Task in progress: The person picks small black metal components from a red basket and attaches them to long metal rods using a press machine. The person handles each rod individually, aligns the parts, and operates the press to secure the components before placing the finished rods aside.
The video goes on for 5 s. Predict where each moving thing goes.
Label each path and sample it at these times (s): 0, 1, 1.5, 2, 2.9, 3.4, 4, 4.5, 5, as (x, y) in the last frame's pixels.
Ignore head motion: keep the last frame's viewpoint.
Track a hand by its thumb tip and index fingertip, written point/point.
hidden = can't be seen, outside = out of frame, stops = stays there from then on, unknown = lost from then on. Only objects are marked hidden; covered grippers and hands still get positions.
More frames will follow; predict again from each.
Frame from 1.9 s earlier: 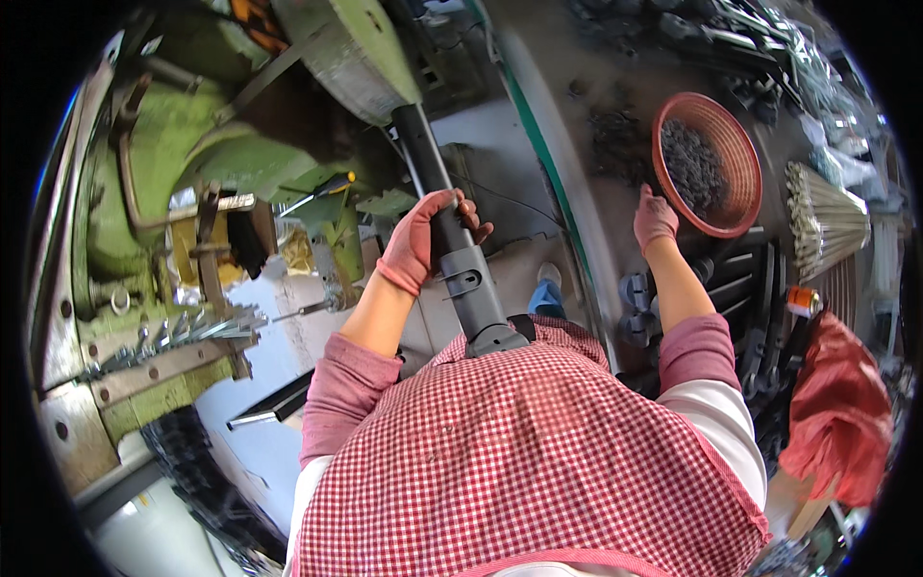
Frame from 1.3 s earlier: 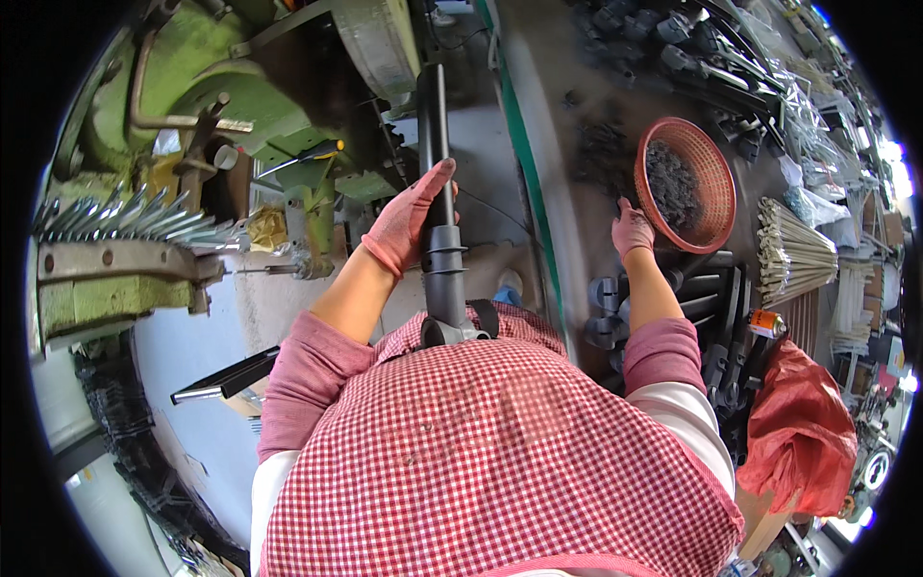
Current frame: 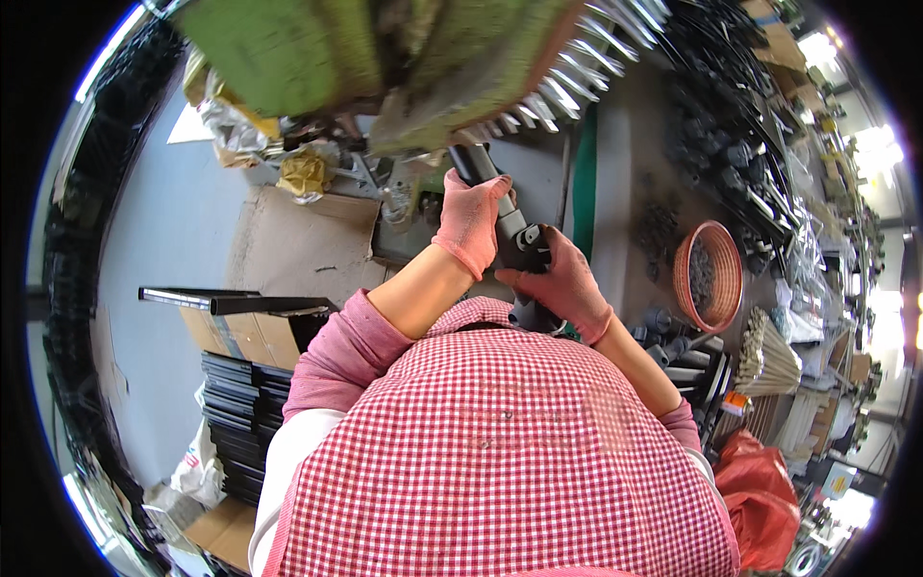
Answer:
black metal rod with gray joint: (500, 213) (346, 152) (357, 150) (359, 152) (510, 227) hidden hidden hidden hidden
black metal rod with gray joint: hidden hidden hidden hidden hidden hidden (680, 325) (600, 218) (588, 216)
left hand: (508, 176)/(484, 167) (354, 140)/(361, 147) (352, 134)/(361, 140) (348, 135)/(353, 141) (301, 182)/(302, 201) (425, 272)/(418, 279) (635, 255)/(631, 264) (622, 174)/(623, 197) (602, 188)/(601, 202)
right hand: (506, 275)/(528, 243) (391, 204)/(410, 171) (390, 210)/(417, 186) (394, 210)/(416, 182) (502, 275)/(526, 265) (723, 274)/(738, 286) (669, 312)/(668, 317) (648, 278)/(655, 274) (649, 290)/(643, 271)

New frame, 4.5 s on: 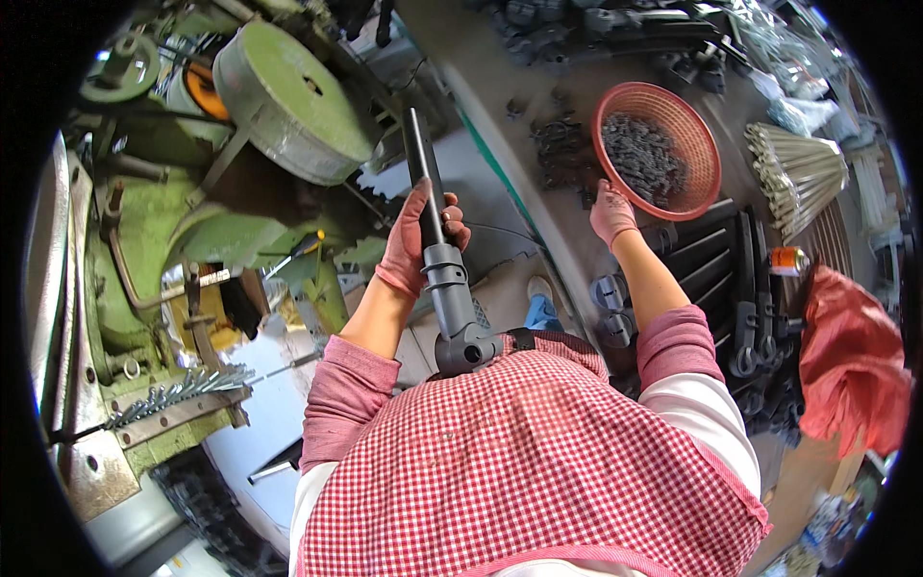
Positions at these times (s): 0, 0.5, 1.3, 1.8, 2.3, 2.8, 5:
black metal rod with gray joint: (438, 245) (426, 255) (390, 284) (346, 328) (257, 345) (256, 349) (453, 391)
small black clip component: hidden hidden (454, 299) (365, 327) hidden hidden hidden
left hand: (423, 184)/(448, 198) (417, 217)/(431, 227) (378, 250)/(380, 243) (309, 296)/(307, 297) (274, 375)/(274, 356) (261, 335)/(275, 331) (429, 401)/(434, 391)
right hand: (595, 199)/(601, 188) (601, 214)/(582, 199) (468, 295)/(458, 286) (374, 368)/(380, 321) (279, 343)/(283, 340) (302, 376)/(297, 337) (476, 429)/(482, 418)

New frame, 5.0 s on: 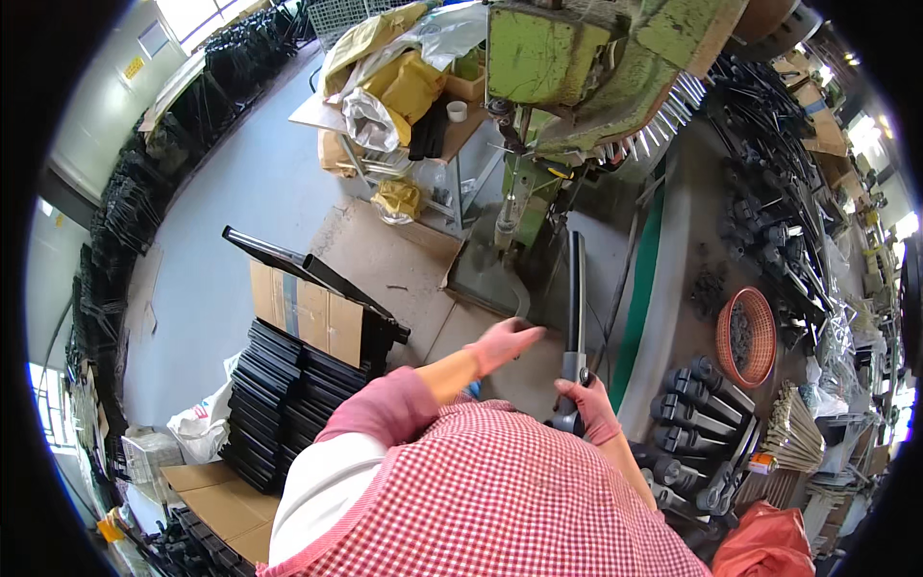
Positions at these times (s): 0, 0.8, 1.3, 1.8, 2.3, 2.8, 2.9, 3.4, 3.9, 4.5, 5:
small white woven sack: (369, 120) (369, 120) (369, 120) (399, 68) (428, 61) (401, 89) (394, 101) hidden hidden hidden hidden
yellow and black utility knife: hidden hidden hidden hidden (410, 127) (362, 175) (359, 210) (519, 379) outside hidden hidden
left hand: (538, 333)/(535, 334) (407, 270)/(411, 274) (370, 144)/(337, 144) (399, 83)/(405, 87) (406, 128)/(395, 129) (371, 178)/(373, 180) (372, 209)/(374, 214) (504, 361)/(501, 358) (557, 558)/(554, 558) (550, 554)/(547, 546) (537, 548)/(533, 543)
right hand: (559, 382)/(564, 380) (715, 297)/(708, 300) (522, 295)/(527, 301) (420, 152)/(431, 157) (454, 86)/(451, 87) (411, 132)/(406, 135) (392, 165)/(398, 169) (489, 376)/(488, 381) outside unknown

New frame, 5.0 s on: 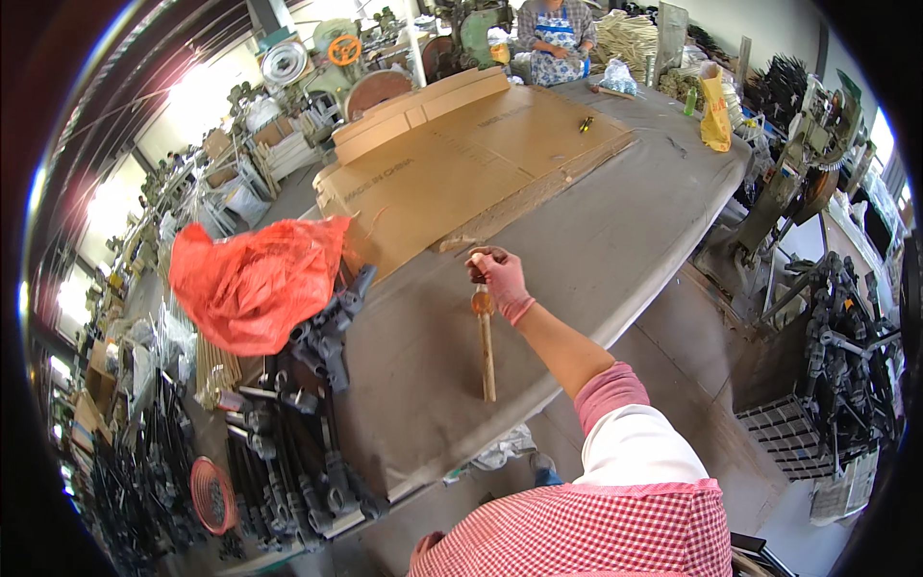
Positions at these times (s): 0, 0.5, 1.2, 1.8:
black metal rod with gray joint: (339, 464) (339, 464) (338, 443) outside
left hand: (435, 516)/(441, 514) outside outside outside
right hand: (475, 253)/(470, 252) (430, 456)/(427, 454) (349, 451)/(353, 443) (242, 545)/(243, 538)

